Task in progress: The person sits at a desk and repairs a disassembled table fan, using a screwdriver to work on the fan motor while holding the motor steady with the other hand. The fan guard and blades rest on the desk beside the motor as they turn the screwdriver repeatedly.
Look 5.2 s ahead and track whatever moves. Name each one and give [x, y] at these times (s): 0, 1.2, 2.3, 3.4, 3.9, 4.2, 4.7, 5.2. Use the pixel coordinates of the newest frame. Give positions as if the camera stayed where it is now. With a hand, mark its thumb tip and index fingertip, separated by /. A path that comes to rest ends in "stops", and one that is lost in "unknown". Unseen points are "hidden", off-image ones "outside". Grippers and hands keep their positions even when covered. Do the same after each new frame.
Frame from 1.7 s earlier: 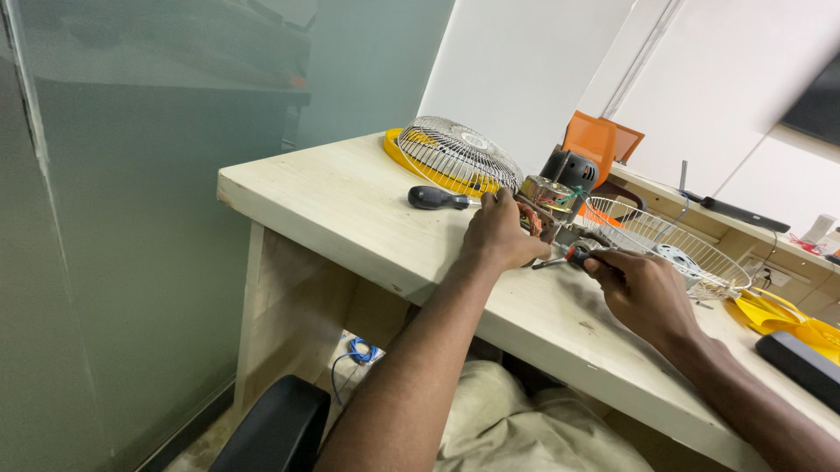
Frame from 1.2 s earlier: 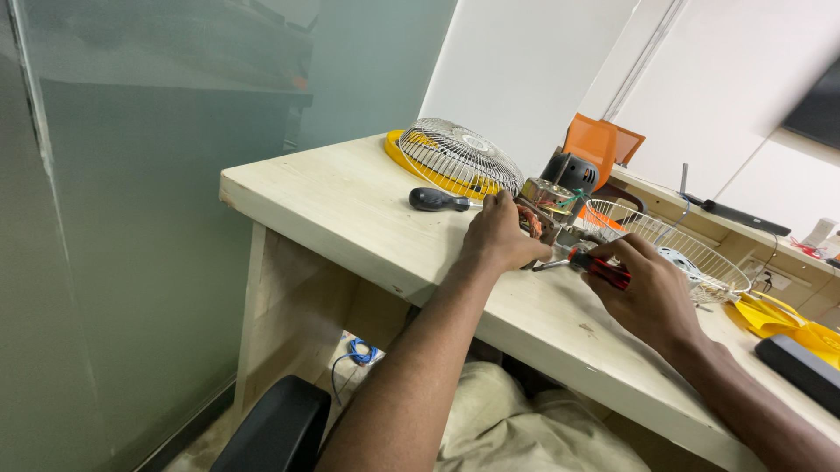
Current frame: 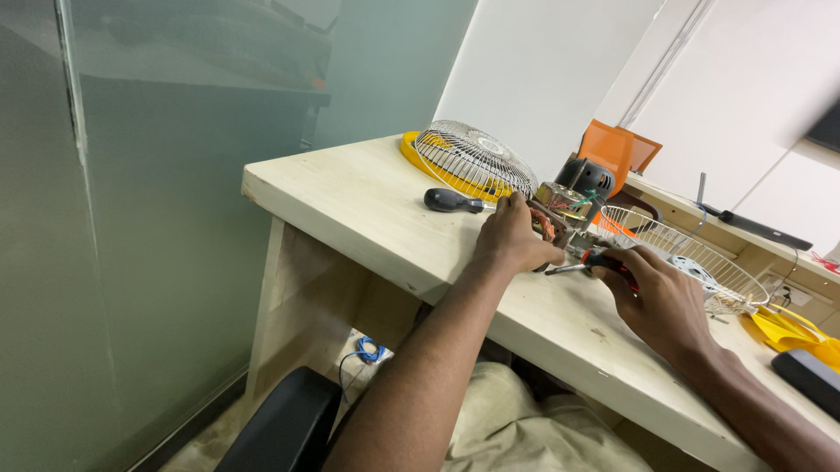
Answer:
red and black screwdriver: [600, 261] [594, 271] [600, 265] [593, 274] [597, 270] [602, 270] [605, 269] [618, 264]
left hand: [558, 259]/[521, 207] [556, 260]/[517, 204] [555, 260]/[518, 205] [557, 259]/[513, 197] [557, 257]/[523, 213] [555, 250]/[526, 216] [551, 250]/[519, 211] [572, 211]/[529, 213]
right hand: [600, 277]/[606, 257] [586, 287]/[602, 264] [598, 279]/[605, 253] [583, 293]/[596, 263] [597, 286]/[600, 269] [602, 283]/[606, 268] [608, 284]/[612, 273] [613, 279]/[623, 258]

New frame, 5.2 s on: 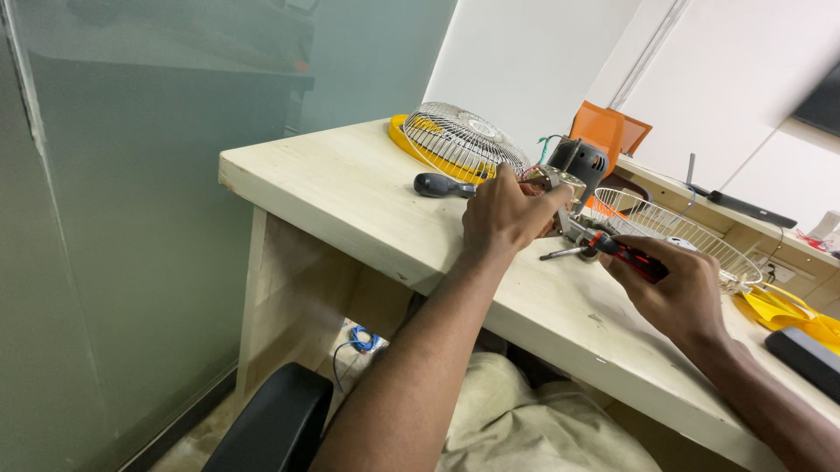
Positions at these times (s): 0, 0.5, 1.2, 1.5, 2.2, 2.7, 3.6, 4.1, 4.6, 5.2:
red and black screwdriver: [612, 246] [600, 250] [600, 249] [599, 250] stops
left hand: [565, 194]/[521, 197] [555, 190]/[491, 172] [565, 225]/[510, 190] [549, 233]/[514, 193] [548, 239]/[517, 195] [556, 242]/[527, 201] [561, 245]/[530, 202] [567, 248]/[528, 199] [566, 247]/[525, 194] [565, 248]/[524, 191]
right hand: [607, 262]/[617, 241] [598, 267]/[605, 248] [598, 265]/[607, 246] [600, 267]/[604, 247] [596, 267]/[596, 268] [591, 271]/[595, 256] [593, 277]/[599, 259] [610, 254]/[598, 245] [596, 267]/[595, 249] [592, 269]/[593, 251]

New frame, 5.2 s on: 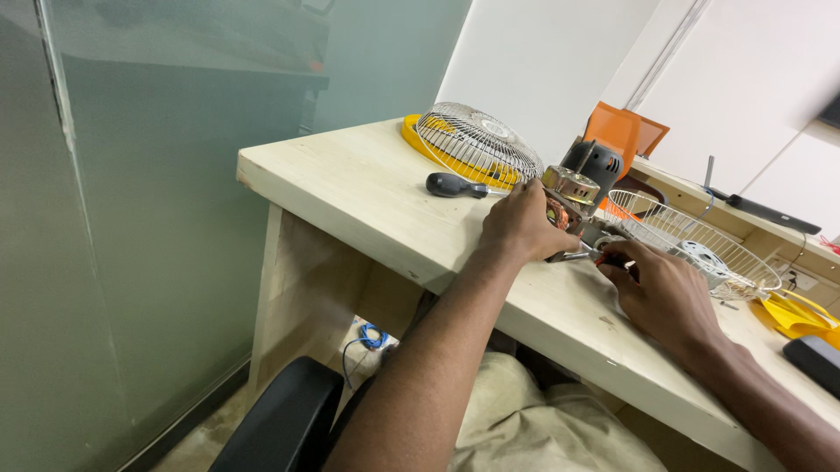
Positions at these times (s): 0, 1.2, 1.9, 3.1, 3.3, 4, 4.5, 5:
red and black screwdriver: [609, 260] [617, 257] [621, 249] [616, 246] [620, 248] [626, 244] [624, 242] [625, 232]
fan motor stator with copper coils: [558, 215] [550, 208] [546, 208] stops
left hand: [577, 250]/[536, 192] [566, 238]/[530, 195] [563, 236]/[525, 189] stops
right hand: [605, 272]/[605, 253] [620, 277]/[632, 250] [619, 271]/[633, 248] [635, 251]/[632, 246] [622, 265]/[636, 247] [637, 254]/[648, 240] [633, 258]/[652, 238] [641, 248]/[654, 227]

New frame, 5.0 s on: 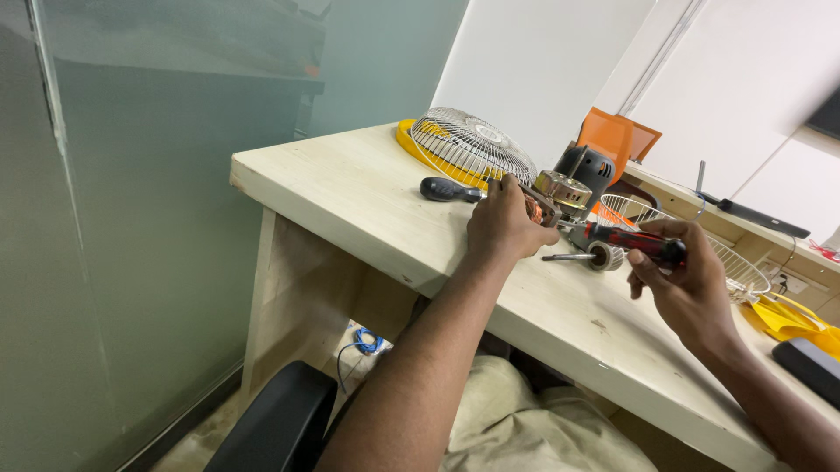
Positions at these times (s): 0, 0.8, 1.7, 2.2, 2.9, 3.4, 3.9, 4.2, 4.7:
right hand: [633, 252]/[646, 231] [632, 249]/[645, 238] [631, 249]/[643, 236] [631, 250]/[636, 246] [629, 250]/[636, 236] [633, 248]/[640, 239] [639, 247]/[643, 243] [634, 250]/[635, 246] [631, 247]/[629, 230]

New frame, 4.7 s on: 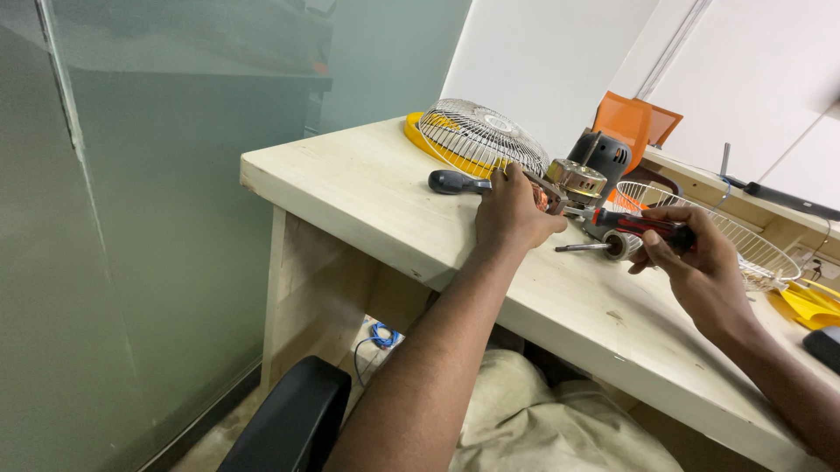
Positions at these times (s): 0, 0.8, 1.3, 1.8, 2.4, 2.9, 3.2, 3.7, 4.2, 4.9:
red and black screwdriver: [625, 223] [606, 239] [602, 239] [603, 240] [603, 238] [606, 237] [605, 235] [602, 245] [607, 251] [619, 250]
fan motor stator with copper coils: [543, 198] [519, 209] [518, 209] [517, 206] [524, 200] [526, 200] [527, 200] [527, 198] [536, 198] [551, 204]
left hand: [561, 225]/[517, 175] [539, 236]/[500, 188] [539, 235]/[499, 186] [539, 234]/[493, 181] [543, 232]/[501, 181] [543, 229]/[500, 177] [543, 232]/[504, 179] [544, 230]/[498, 168] [552, 229]/[513, 179] [570, 233]/[534, 189]
right hand: [649, 235]/[647, 218] [615, 260]/[620, 237] [611, 263]/[620, 238] [614, 259]/[621, 236] [623, 247]/[623, 243] [612, 254]/[624, 230] [628, 243]/[625, 242] [607, 258]/[627, 236] [603, 267]/[625, 245] [616, 262]/[623, 252]

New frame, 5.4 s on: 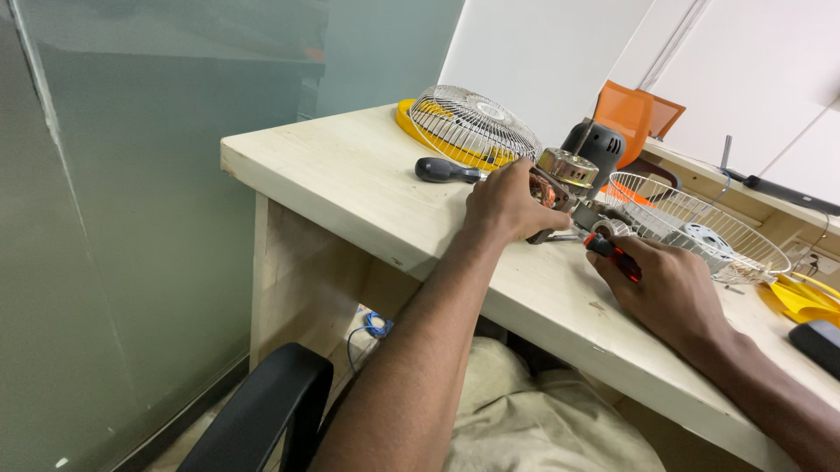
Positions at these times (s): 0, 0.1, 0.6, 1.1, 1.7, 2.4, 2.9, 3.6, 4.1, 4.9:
right hand: [593, 263]/[604, 249] [595, 262]/[604, 253] [618, 238]/[616, 259] [622, 250]/[624, 245] [611, 259]/[619, 242] [609, 265]/[615, 250] [609, 262]/[615, 242] [609, 246]/[614, 234] [612, 259]/[616, 244] [617, 248]/[612, 234]

